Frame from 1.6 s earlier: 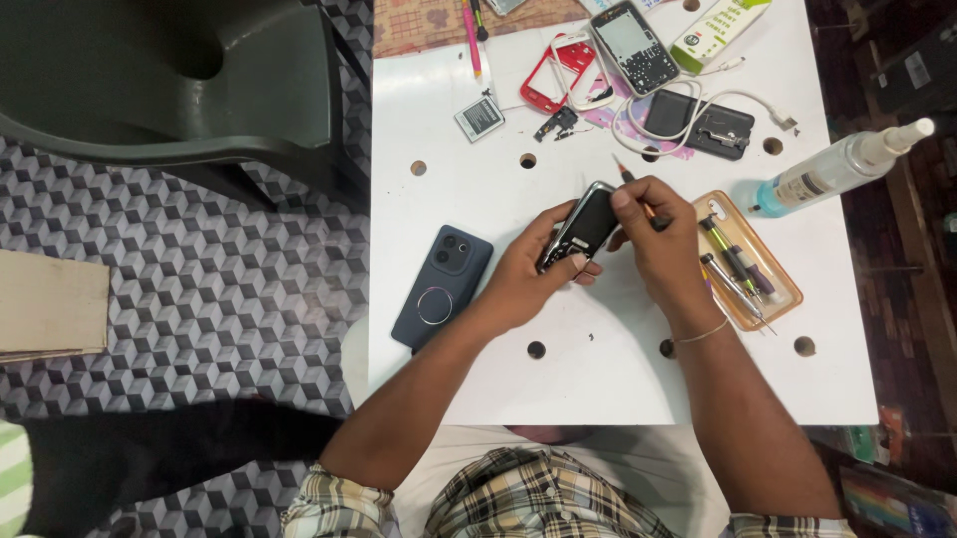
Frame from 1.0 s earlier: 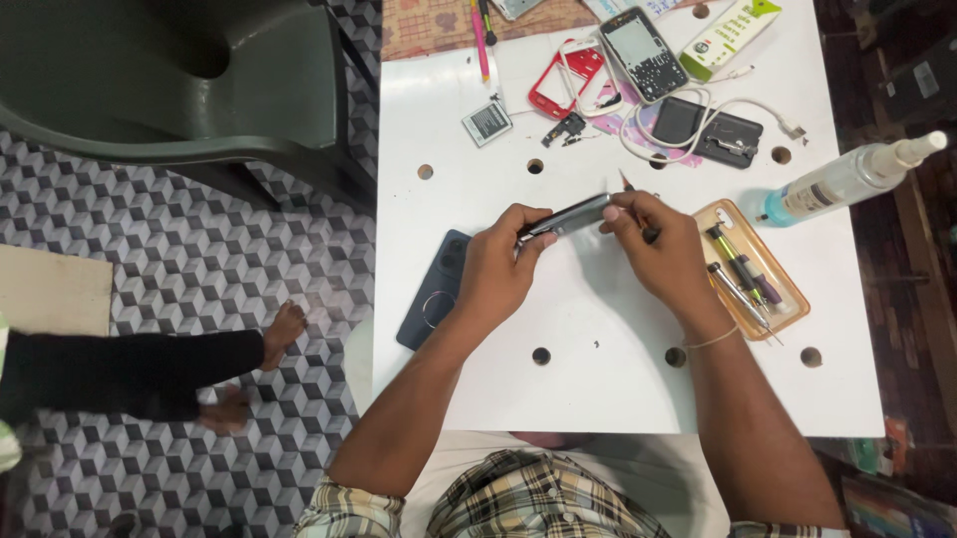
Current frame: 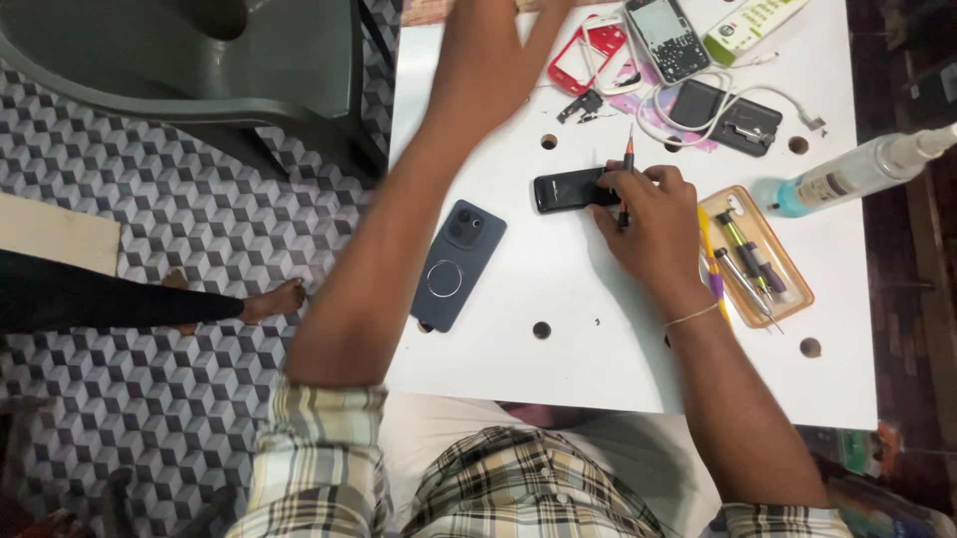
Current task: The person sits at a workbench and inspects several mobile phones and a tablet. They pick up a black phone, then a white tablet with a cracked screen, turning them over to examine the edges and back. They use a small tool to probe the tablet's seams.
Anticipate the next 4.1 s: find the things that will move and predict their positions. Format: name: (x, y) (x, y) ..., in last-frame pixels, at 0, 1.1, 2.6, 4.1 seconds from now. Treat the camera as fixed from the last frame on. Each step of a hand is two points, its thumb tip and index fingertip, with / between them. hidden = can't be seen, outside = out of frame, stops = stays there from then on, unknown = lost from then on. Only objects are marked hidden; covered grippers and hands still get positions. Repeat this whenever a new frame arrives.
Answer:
black keypad phone: (576, 190) (589, 180) (597, 184) (607, 164)
black and orange precision screwdriver: (627, 176) (678, 179) (714, 185) (700, 159)
left hand: (576, 69)/(562, 13) (478, 261)/(462, 224) (484, 265)/(469, 229) outside
right hand: (596, 212)/(604, 180) (610, 206)/(622, 195) (619, 210)/(641, 209) (627, 178)/(648, 141)

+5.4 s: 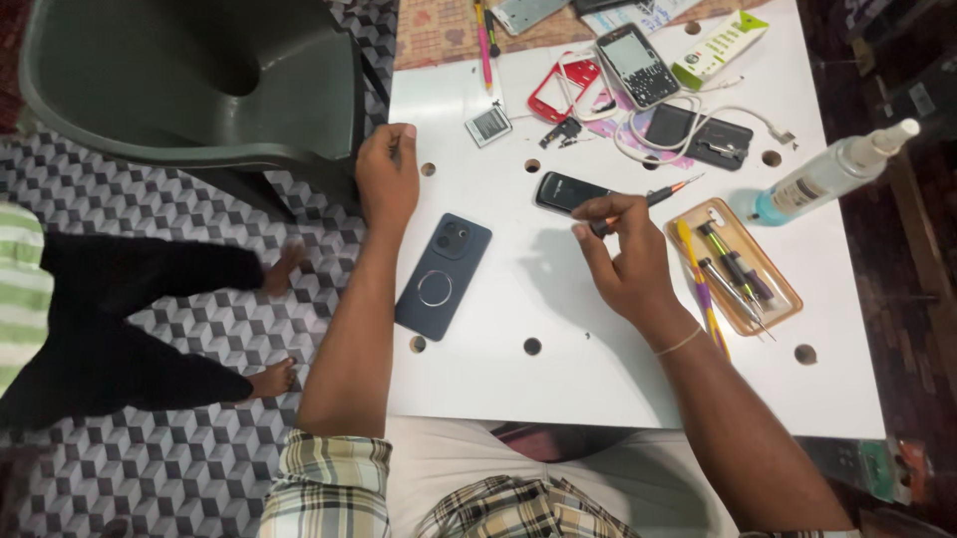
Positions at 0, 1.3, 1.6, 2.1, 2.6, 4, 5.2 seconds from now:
black and orange precision screwdriver: (649, 200) (653, 216) (651, 215) (639, 219) (651, 217) (631, 294) (540, 228)
white tablet with cracked screen: hidden hidden hidden hidden (471, 127) (571, 318) (572, 310)
left hand: (411, 130)/(406, 133) (418, 140)/(415, 147) (420, 140)/(415, 148) (412, 142)/(408, 148) (385, 109)/(402, 117) (535, 336)/(502, 279) (527, 331)/(495, 304)
right hand: (580, 230)/(600, 210) (569, 241)/(586, 201) (568, 242)/(584, 204) (576, 241)/(583, 208) (572, 234)/(581, 202) (580, 362)/(586, 285) (494, 273)/(514, 250)

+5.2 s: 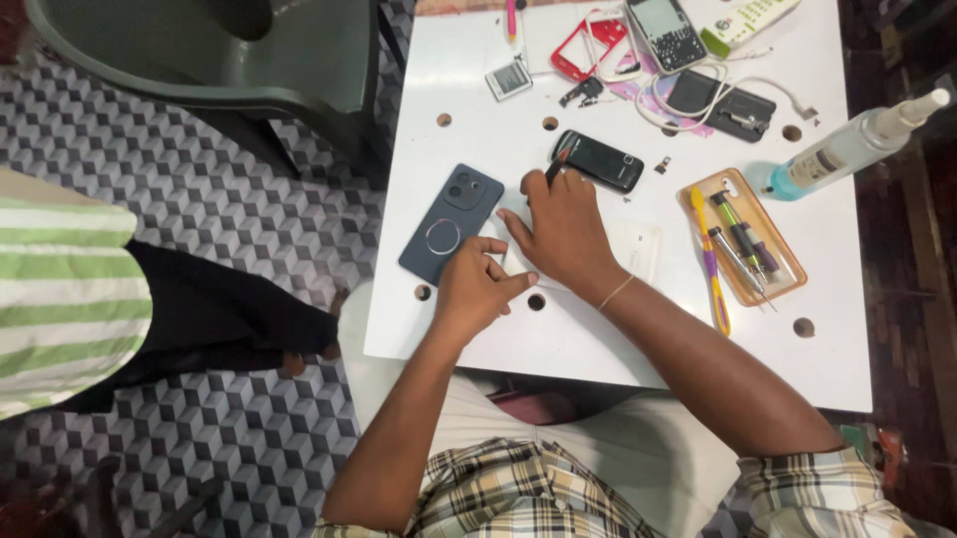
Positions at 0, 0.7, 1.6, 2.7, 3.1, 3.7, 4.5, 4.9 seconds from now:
black and orange precision screwdriver: (555, 169) (554, 156) (676, 158) (685, 158) stops
white tablet with cracked screen: (583, 251) (593, 256) (500, 223) (606, 148) (602, 164) (604, 169) (631, 193) (606, 214)
left hand: (533, 280)/(503, 253) (537, 278)/(508, 247) (437, 151)/(458, 163) (571, 174)/(581, 198) (554, 181)/(578, 202) (552, 186)/(584, 201) (606, 206)/(606, 220) (572, 184)/(580, 192)
right hand: (503, 218)/(526, 195) (510, 217)/(531, 207) (691, 189)/(676, 144) (623, 200)/(657, 149) (614, 218)/(685, 151) (618, 227)/(683, 170) (708, 171)/(683, 168) (661, 190)/(640, 193)

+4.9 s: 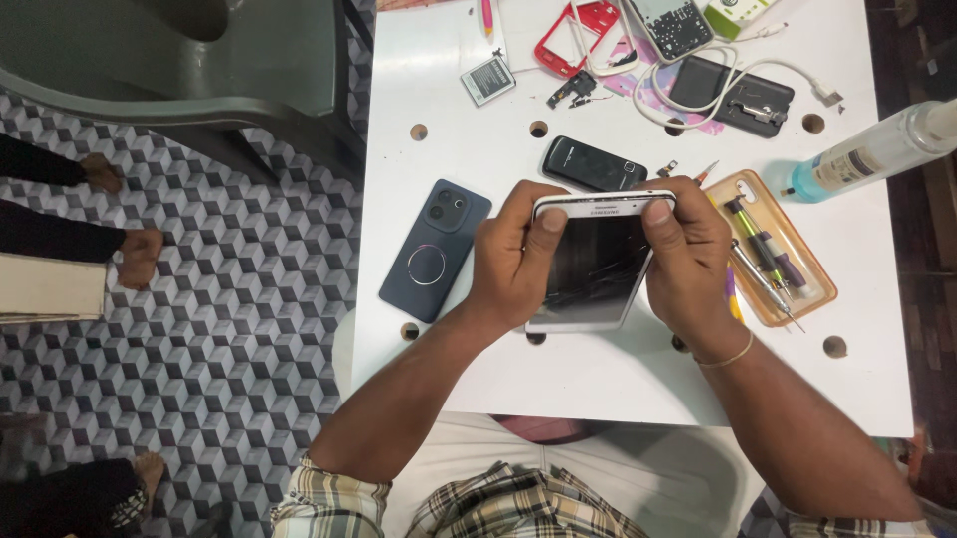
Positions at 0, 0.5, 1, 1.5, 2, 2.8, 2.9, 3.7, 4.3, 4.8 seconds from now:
white tablet with cracked screen: (594, 265) (589, 259) (590, 263) (616, 177) (617, 107) (628, 113) (623, 109) (636, 109) (595, 136) (583, 157)
left hand: (556, 215)/(567, 215) (557, 192)/(564, 213) (571, 207)/(581, 203) (556, 178)/(568, 183) (579, 204)/(583, 204) (581, 204)/(585, 193) (581, 204)/(585, 194) (582, 206)/(585, 192) (543, 184)/(539, 219) (575, 204)/(559, 157)
right hand: (658, 210)/(635, 209) (659, 188)/(628, 199) (645, 199)/(630, 206) (633, 191)/(632, 159) (623, 205)/(654, 135) (617, 213)/(646, 152) (617, 214)/(644, 151) (612, 213)/(650, 145) (590, 236)/(605, 191) (615, 221)/(619, 215)

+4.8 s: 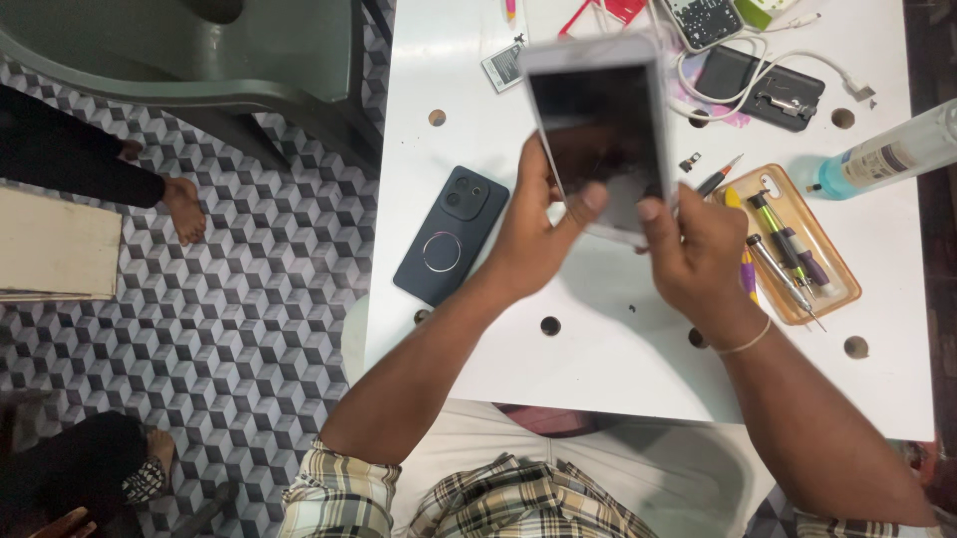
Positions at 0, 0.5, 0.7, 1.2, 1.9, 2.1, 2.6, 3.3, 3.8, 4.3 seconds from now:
white tablet with cracked screen: (603, 140) (578, 181) (573, 179) (549, 173) (526, 178) (528, 184) (535, 186) (538, 189) (529, 155) (632, 238)
left hand: (594, 189)/(578, 141) (575, 185)/(598, 143) (571, 184)/(584, 144) (544, 175)/(540, 141) (487, 162)/(547, 156) (467, 157)/(554, 167) (470, 159)/(560, 172) (476, 163)/(574, 179) (590, 203)/(486, 121) (636, 258)/(574, 181)
right hand: (634, 208)/(638, 201) (571, 306)/(589, 193) (582, 303)/(587, 199) (597, 259)/(618, 255) (579, 259)/(611, 266) (582, 254)/(613, 261) (581, 252)/(609, 253) (571, 239)/(595, 224) (606, 243)/(619, 200) (638, 251)/(655, 216)

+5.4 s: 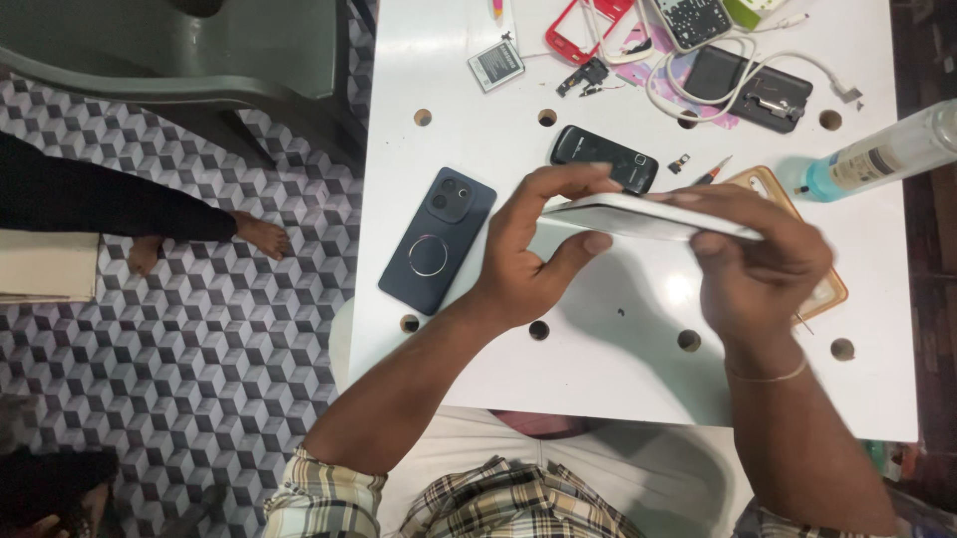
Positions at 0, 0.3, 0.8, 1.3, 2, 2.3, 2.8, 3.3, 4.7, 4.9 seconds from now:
white tablet with cracked screen: (650, 220) (627, 238) (640, 212) (618, 234) (612, 221) (607, 211) (593, 236) (615, 227) (631, 232) (643, 230)
left hand: (602, 236)/(597, 187) (586, 230)/(595, 209) (599, 239)/(602, 197) (594, 240)/(588, 222) (599, 238)/(577, 213) (594, 234)/(570, 195) (586, 243)/(580, 215) (574, 229)/(577, 200) (577, 228)/(582, 202) (591, 242)/(553, 189)
right hand: (689, 238)/(686, 208) (638, 250)/(642, 222) (689, 220)/(683, 206) (598, 244)/(611, 212) (628, 229)/(645, 210) (627, 217)/(633, 200) (610, 228)/(604, 191) (659, 215)/(651, 214) (677, 254)/(663, 226) (738, 237)/(732, 219)

